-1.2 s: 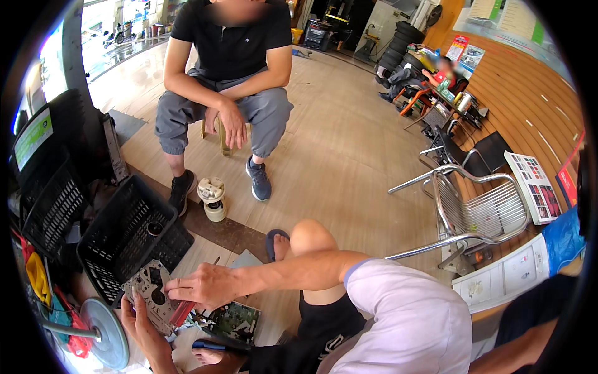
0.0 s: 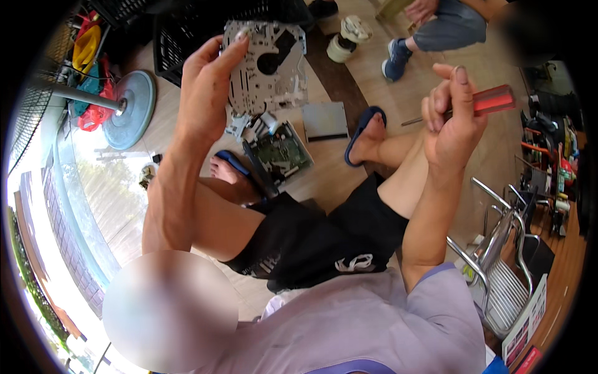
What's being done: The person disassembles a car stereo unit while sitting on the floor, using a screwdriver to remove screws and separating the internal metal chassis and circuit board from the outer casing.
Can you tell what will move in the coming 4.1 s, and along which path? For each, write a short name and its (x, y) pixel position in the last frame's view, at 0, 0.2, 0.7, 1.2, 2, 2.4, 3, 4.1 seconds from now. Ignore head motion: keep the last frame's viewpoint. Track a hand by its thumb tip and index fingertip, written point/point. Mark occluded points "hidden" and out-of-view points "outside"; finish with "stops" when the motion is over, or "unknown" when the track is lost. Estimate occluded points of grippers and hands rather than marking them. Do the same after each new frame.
perforated metal chassis plate: (265, 67) (288, 82) (315, 83) (304, 100) (276, 145) stops
red-handled screwdriver: (472, 105) (426, 180) (412, 181) (373, 172) (376, 177) (340, 166) (325, 173) (325, 173)
left hand: (247, 38)/(257, 39) (276, 44)/(281, 48) (310, 46)/(312, 54) (306, 73)/(297, 78) (285, 134)/(279, 128) (276, 140)/(273, 131) (272, 119)/(268, 109) (245, 77)/(244, 68)
right hand: (464, 81)/(437, 71) (414, 150)/(403, 146) (395, 159)/(386, 160) (358, 158)/(354, 161) (359, 166)/(354, 169) (332, 162)/(331, 166) (325, 164)/(328, 168) (438, 196)/(442, 188)

